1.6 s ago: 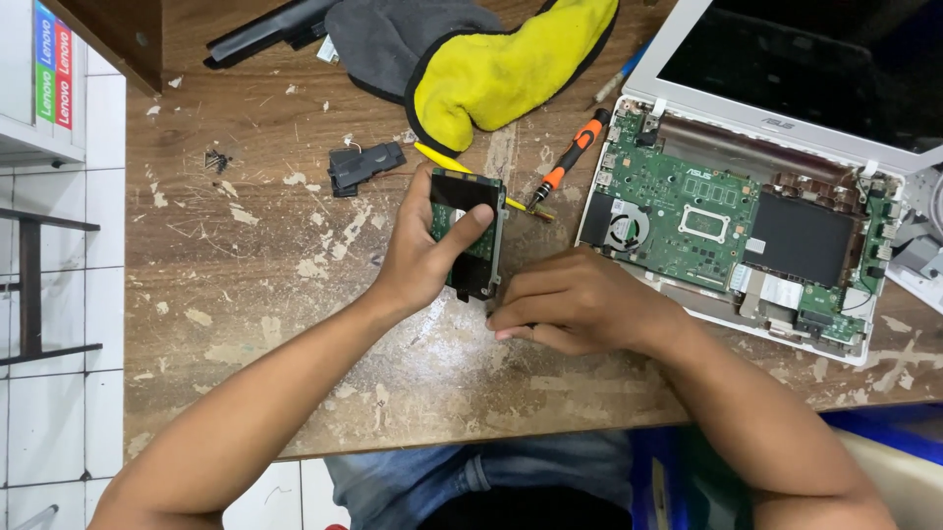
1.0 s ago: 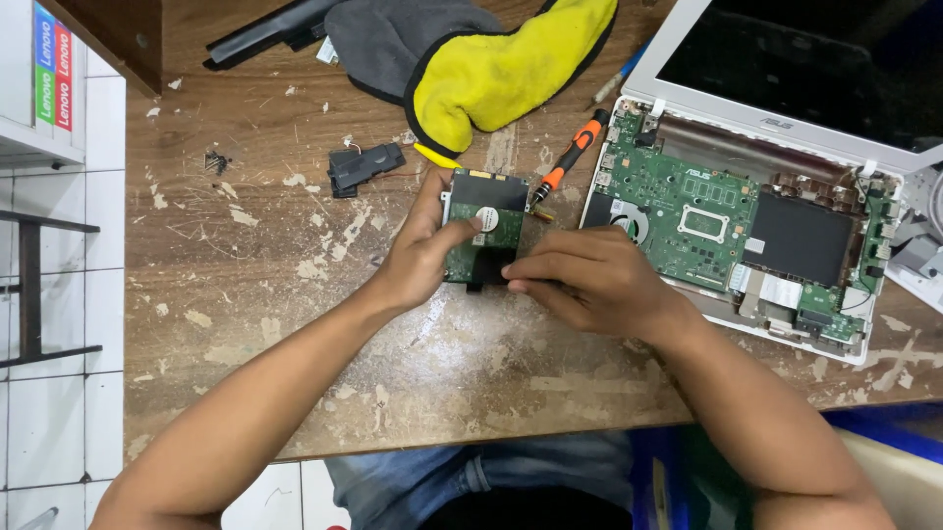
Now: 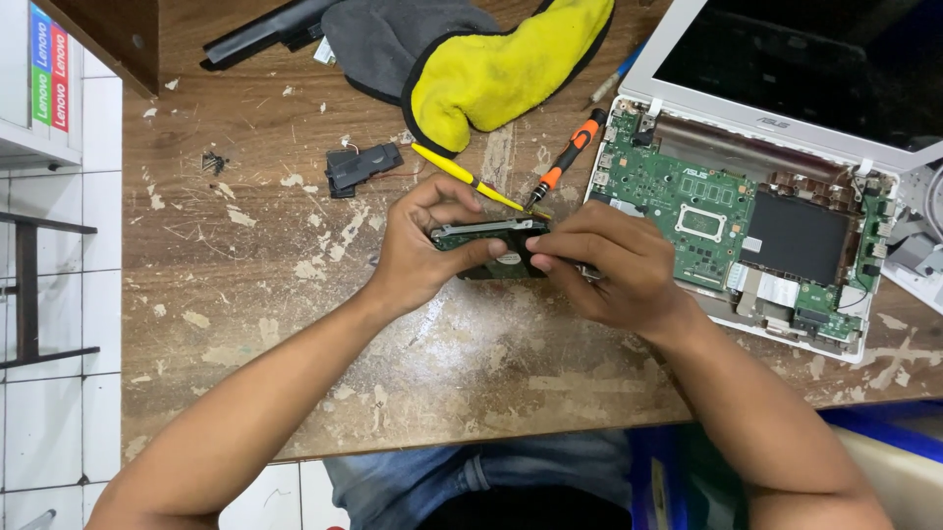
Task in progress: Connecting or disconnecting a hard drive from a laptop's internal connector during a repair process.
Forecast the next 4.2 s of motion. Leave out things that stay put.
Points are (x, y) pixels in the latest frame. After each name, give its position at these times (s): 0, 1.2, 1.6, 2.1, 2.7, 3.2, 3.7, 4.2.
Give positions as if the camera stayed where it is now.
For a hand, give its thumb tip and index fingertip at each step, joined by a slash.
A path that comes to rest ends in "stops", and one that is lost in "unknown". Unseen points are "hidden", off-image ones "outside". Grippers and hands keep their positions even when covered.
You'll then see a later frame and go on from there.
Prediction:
laptop hard drive in metal bracket: (492, 247) (465, 204) (453, 220) (453, 230) (472, 257) (472, 254) (477, 261) (460, 242)
left hand: (509, 248)/(482, 203) (477, 197)/(465, 171) (469, 196)/(463, 181) (485, 212)/(456, 188) (512, 260)/(486, 217) (513, 249)/(483, 210) (519, 268)/(493, 220) (493, 226)/(466, 201)
right hand: (533, 249)/(528, 245) (527, 225)/(522, 219) (508, 267)/(499, 261) (500, 270)/(494, 264) (524, 236)/(521, 231) (521, 236)/(514, 231) (540, 214)/(534, 211) (508, 263)/(505, 264)

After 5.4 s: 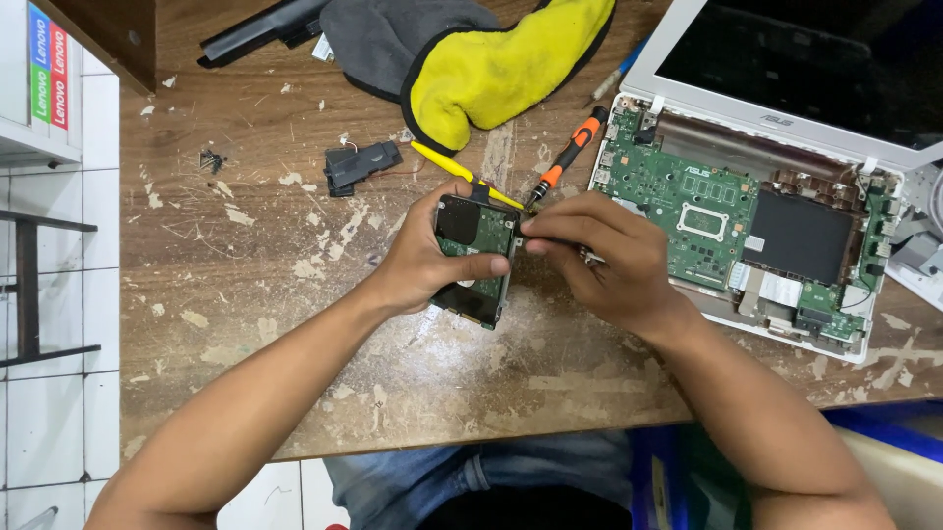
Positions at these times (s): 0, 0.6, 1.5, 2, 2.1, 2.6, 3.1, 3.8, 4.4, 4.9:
laptop hard drive in metal bracket: (474, 259) (456, 238) (466, 250) (477, 261) (478, 262) (461, 242) (449, 225) (450, 225) (477, 263) (466, 246)
left hand: (517, 265)/(491, 216) (488, 220)/(462, 195) (504, 243)/(475, 207) (515, 266)/(490, 217) (517, 269)/(492, 219) (496, 230)/(466, 201) (474, 201)/(447, 183) (467, 199)/(442, 182) (516, 267)/(490, 221) (501, 232)/(477, 203)
right hand: (528, 235)/(522, 229) (505, 268)/(498, 268) (510, 257)/(504, 256) (532, 230)/(527, 229) (537, 223)/(532, 221) (507, 254)/(504, 255) (503, 273)/(496, 275) (507, 270)/(500, 273) (526, 239)/(521, 240) (511, 256)/(506, 260)

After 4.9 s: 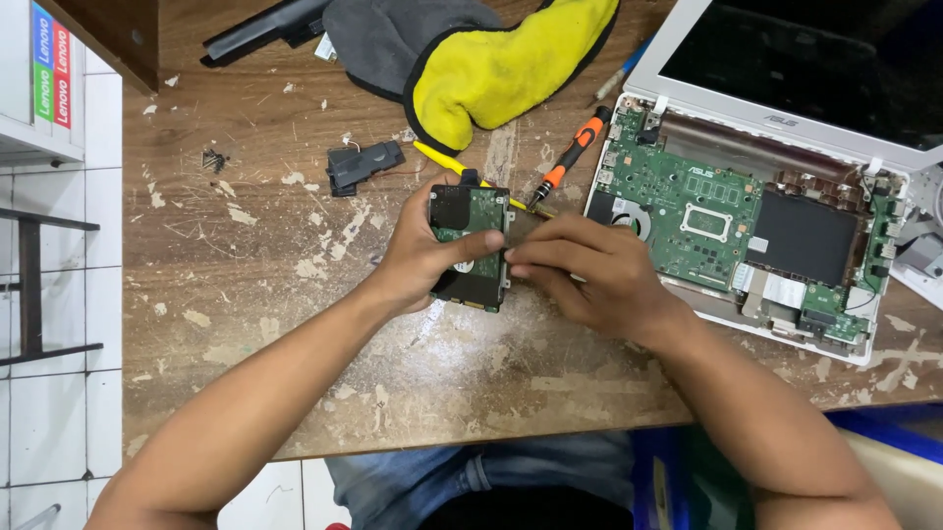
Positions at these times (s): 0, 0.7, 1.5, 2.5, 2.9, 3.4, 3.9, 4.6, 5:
laptop hard drive in metal bracket: (469, 246) (457, 230) (475, 253) (479, 256) (483, 262) (487, 265) (473, 247) (486, 257) (486, 255)
left hand: (504, 232)/(480, 202) (479, 204)/(459, 189) (512, 250)/(488, 211) (518, 258)/(492, 212) (520, 272)/(496, 220) (520, 275)/(499, 225) (504, 232)/(482, 205) (514, 252)/(487, 218) (514, 247)/(493, 220)
right hand: (514, 256)/(509, 260) (507, 292)/(499, 297) (524, 232)/(517, 235) (534, 225)/(527, 223) (539, 221)/(532, 219) (547, 215)/(540, 213) (523, 234)/(516, 236) (538, 214)/(531, 212) (533, 224)/(526, 221)

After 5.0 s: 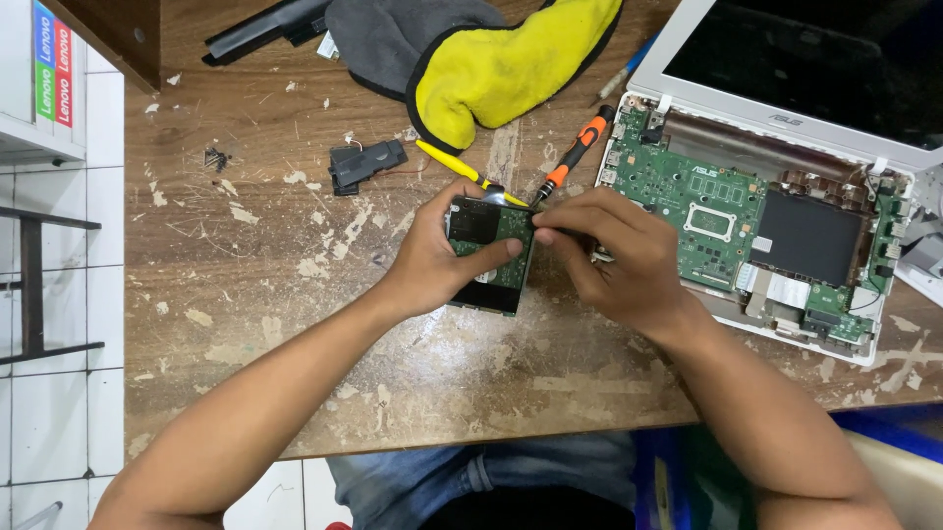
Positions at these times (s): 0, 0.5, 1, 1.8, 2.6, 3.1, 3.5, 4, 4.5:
laptop hard drive in metal bracket: (489, 255) (494, 257) (495, 254) (492, 254) (488, 233) (488, 229) (495, 235) stops
small black cleaning brush: (578, 233) (574, 222) (572, 216) (566, 223) (553, 248) (569, 242) hidden hidden hidden
left hand: (518, 246)/(496, 220) (516, 247)/(502, 224) (514, 235)/(502, 216) (484, 208)/(498, 211) (473, 193)/(483, 186) (488, 212)/(482, 176) (476, 238)/(486, 196) (474, 249)/(496, 206) (475, 240)/(495, 202)
right hand: (537, 223)/(530, 220) (542, 213)/(537, 212) (545, 207)/(542, 206) (543, 220)/(538, 215) (530, 246)/(526, 243) (532, 237)/(534, 236) (523, 236)/(522, 231) (514, 254)/(507, 242) (513, 250)/(504, 243)

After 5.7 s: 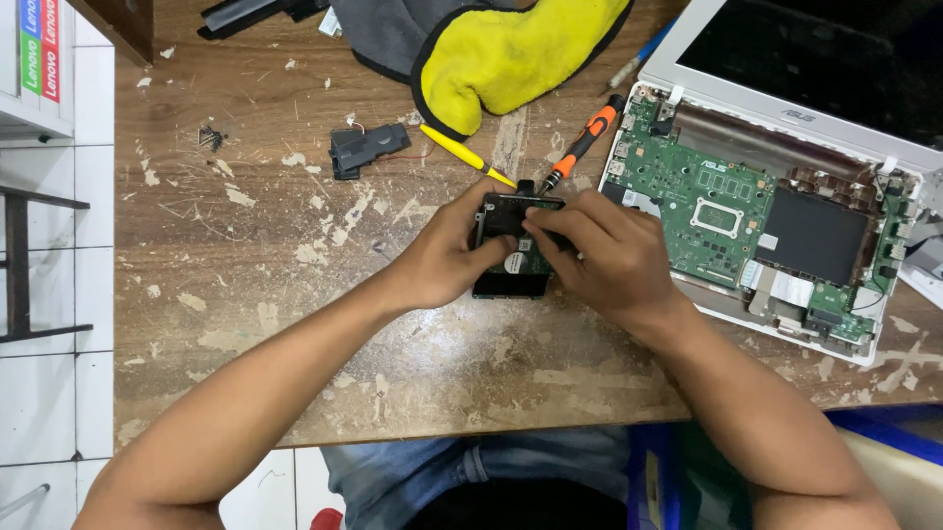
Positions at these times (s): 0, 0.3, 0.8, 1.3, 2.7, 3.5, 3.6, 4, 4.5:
laptop hard drive in metal bracket: (516, 244) (514, 248) (518, 244) (517, 244) (506, 249) (491, 237) (494, 239) (488, 234) (485, 228)
small black cleaning brush: hidden hidden hidden hidden (595, 212) (565, 234) (560, 232) (546, 242) (546, 242)
left hand: (509, 244)/(522, 212) (504, 234)/(526, 209) (486, 258)/(524, 199) (508, 259)/(526, 187) (518, 235)/(518, 196) (515, 224)/(490, 190) (520, 226)/(498, 200) (496, 188)/(492, 191) (470, 175)/(471, 183)
right hand: (536, 218)/(532, 218) (533, 220)/(527, 217) (522, 237)/(515, 235) (518, 247)/(506, 243) (576, 199)/(567, 203) (547, 237)/(544, 218) (550, 241)/(541, 216) (559, 190)/(557, 167) (547, 221)/(546, 218)

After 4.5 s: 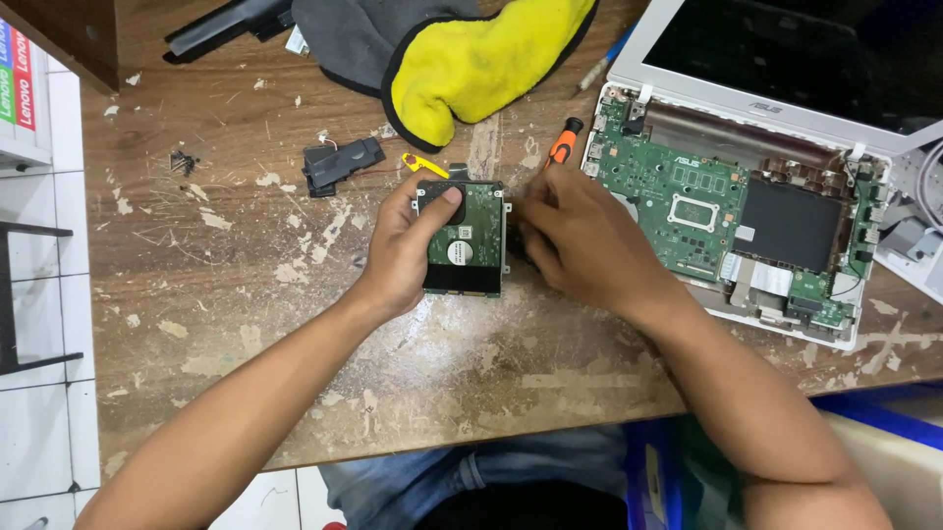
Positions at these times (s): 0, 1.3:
orange and black screwdriver: (557, 162) (535, 141)
thin yellow paintbrush: (441, 171) (510, 228)

